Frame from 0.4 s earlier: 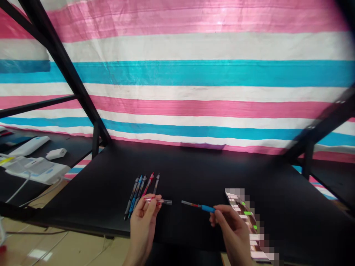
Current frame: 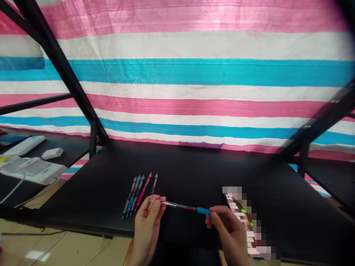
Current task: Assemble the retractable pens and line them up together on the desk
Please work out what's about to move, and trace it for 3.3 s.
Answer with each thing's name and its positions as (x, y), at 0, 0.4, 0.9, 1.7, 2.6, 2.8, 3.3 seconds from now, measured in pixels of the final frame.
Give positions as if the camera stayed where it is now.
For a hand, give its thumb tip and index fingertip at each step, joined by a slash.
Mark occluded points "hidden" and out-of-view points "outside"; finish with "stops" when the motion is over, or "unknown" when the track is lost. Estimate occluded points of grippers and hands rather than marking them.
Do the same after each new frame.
clear pen barrel with pink clip: (163, 202) (169, 206) (170, 206) (170, 203) (161, 194) (163, 195) (158, 184)
blue pen grip with refill: (202, 211) (194, 211) (194, 213) (191, 214) (173, 218) (172, 219) (161, 205)
left hand: (159, 200)/(157, 198) (170, 206)/(168, 203) (169, 204)/(167, 201) (168, 202)/(167, 197) (160, 189)/(155, 179) (164, 189)/(160, 183) (160, 178)/(156, 169)
right hand: (210, 212)/(209, 212) (203, 214)/(199, 215) (200, 216)/(198, 209) (198, 216)/(198, 230) (200, 203)/(192, 214) (194, 205)/(190, 217) (193, 206)/(190, 217)

